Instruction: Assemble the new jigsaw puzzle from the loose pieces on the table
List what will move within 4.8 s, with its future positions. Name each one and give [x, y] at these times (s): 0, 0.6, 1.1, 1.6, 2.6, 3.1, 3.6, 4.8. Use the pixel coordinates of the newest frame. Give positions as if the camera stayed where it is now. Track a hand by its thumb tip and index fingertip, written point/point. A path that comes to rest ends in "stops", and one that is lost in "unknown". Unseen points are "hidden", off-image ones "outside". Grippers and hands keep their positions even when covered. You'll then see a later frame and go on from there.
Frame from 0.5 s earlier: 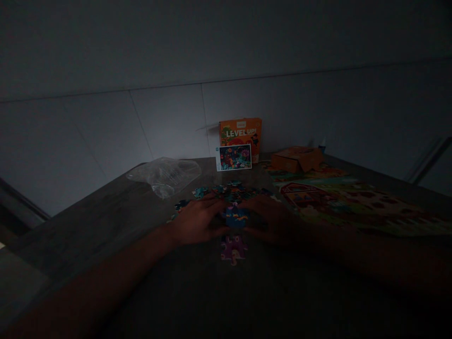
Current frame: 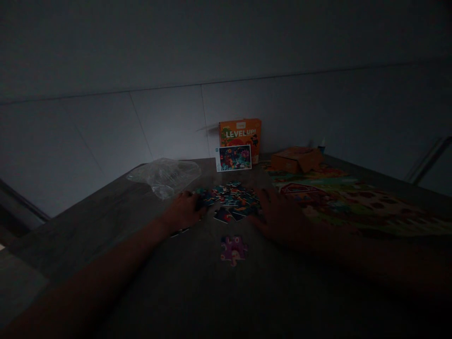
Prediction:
purple puzzle piece with peach patch: [234, 250] [234, 250] [241, 260] stops
blue puzzle piece with orange marks: [244, 202] hidden hidden hidden hidden hidden hidden [245, 213]
left hand: [204, 207]/[200, 201] [225, 227]/[231, 213] [232, 242]/[253, 229] [206, 198]/[206, 202] [222, 227]/[231, 215] [221, 227]/[230, 227] [219, 226]/[232, 226] [214, 237]/[246, 227]
right hand: [251, 214]/[254, 189] [254, 214]/[248, 198] [247, 229]/[235, 209] [246, 223]/[243, 209] [247, 224]/[251, 225] [248, 225]/[247, 223] [249, 226]/[239, 214] [249, 224]/[239, 208]

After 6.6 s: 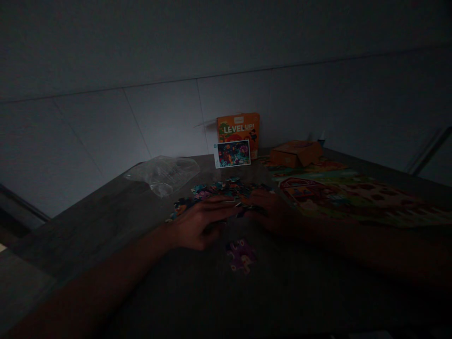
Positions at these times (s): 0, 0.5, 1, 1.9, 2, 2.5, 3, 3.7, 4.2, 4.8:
left hand: [221, 224]/[246, 209] [211, 213]/[226, 211] [206, 220]/[227, 220] [212, 222]/[237, 216] [213, 223]/[241, 212] [214, 225]/[246, 211] [229, 225]/[236, 207] [224, 214]/[230, 203] [219, 202]/[224, 195] [207, 200]/[204, 200]
right hand: [247, 211]/[243, 208] [245, 207]/[246, 191] [254, 202]/[250, 189] [256, 201]/[251, 186] [258, 199]/[249, 184] [244, 221]/[235, 197] [243, 223]/[236, 195] [249, 216]/[238, 212] [248, 207]/[245, 208] [248, 209]/[244, 203]

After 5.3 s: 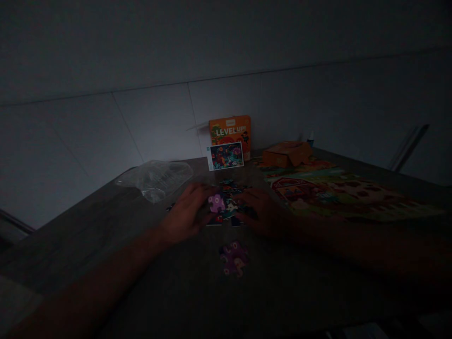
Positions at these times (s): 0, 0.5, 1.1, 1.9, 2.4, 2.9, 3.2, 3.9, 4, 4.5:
purple puzzle piece with peach patch: [234, 258] [234, 258] [234, 258] [239, 260] [232, 247] [231, 245] [229, 247] [232, 251] stops
purple puzzle piece with rings: [216, 202] [230, 222] [233, 224] [238, 209] [240, 226] [239, 215] [242, 239] stops
left hand: [213, 212]/[218, 193] [227, 232]/[235, 209] [229, 234]/[236, 213] [238, 280]/[236, 253] [230, 260]/[235, 244] [224, 257]/[232, 247] [225, 257]/[225, 250] [222, 264]/[231, 258] stops
right hand: [238, 213]/[233, 200] [239, 220]/[235, 215] [238, 223]/[234, 216] [240, 208]/[237, 206] [244, 218]/[237, 219] [244, 209]/[235, 206] [244, 224]/[242, 228] [242, 232]/[247, 231] [245, 239]/[249, 234] [250, 254]/[250, 236]

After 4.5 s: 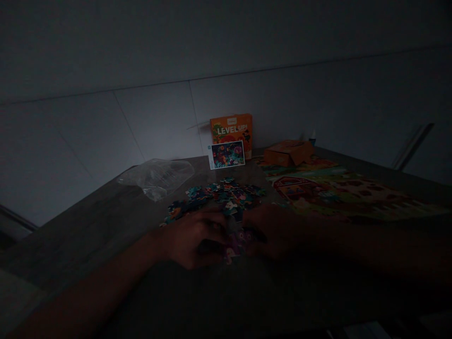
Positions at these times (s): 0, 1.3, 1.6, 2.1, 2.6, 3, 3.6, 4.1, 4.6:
left hand: [221, 260]/[232, 253] [219, 262]/[234, 249] [220, 261]/[236, 247] [222, 261]/[237, 247] [221, 261]/[238, 247] [220, 261]/[238, 246] [219, 260]/[238, 246] [219, 261]/[239, 247] [222, 261]/[239, 256]
right hand: [252, 252]/[252, 234] [244, 258]/[247, 234] [244, 259]/[245, 233] [244, 258]/[246, 232] [244, 258]/[246, 233] [243, 258]/[244, 232] [244, 249]/[245, 231] [243, 251]/[245, 233] [241, 252]/[244, 233]

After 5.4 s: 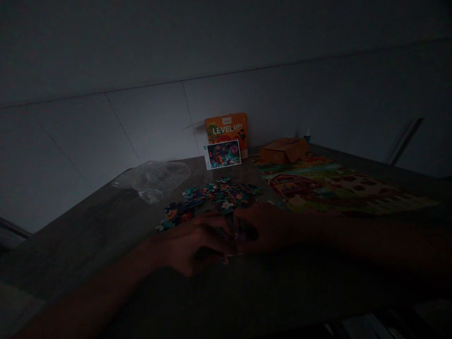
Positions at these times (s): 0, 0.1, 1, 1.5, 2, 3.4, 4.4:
left hand: [223, 261]/[239, 264] [222, 259]/[238, 265] [216, 259]/[235, 264] [216, 259]/[235, 266] [224, 257]/[239, 261] [206, 210]/[209, 201] [217, 230]/[227, 220]
right hand: [240, 253]/[240, 233] [240, 253]/[240, 233] [239, 254]/[240, 232] [240, 254]/[241, 234] [239, 250]/[240, 233] [242, 210]/[238, 202] [239, 214]/[234, 200]

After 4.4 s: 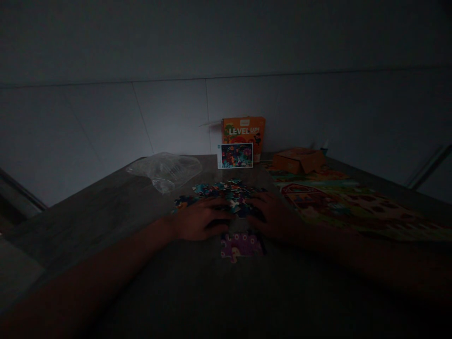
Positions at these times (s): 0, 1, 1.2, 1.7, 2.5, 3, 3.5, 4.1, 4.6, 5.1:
dark puzzle piece with red patch: hidden [196, 210] [196, 208] [196, 208] [197, 197] [189, 193] [185, 196] hidden hidden hidden
left hand: [226, 229]/[237, 221] [194, 214]/[186, 205] [189, 215]/[185, 208] [183, 188]/[183, 186] [200, 198]/[193, 198] [196, 180]/[184, 194] [191, 180]/[182, 194] [206, 194]/[208, 182] [208, 199]/[208, 190] [200, 195]/[199, 190]

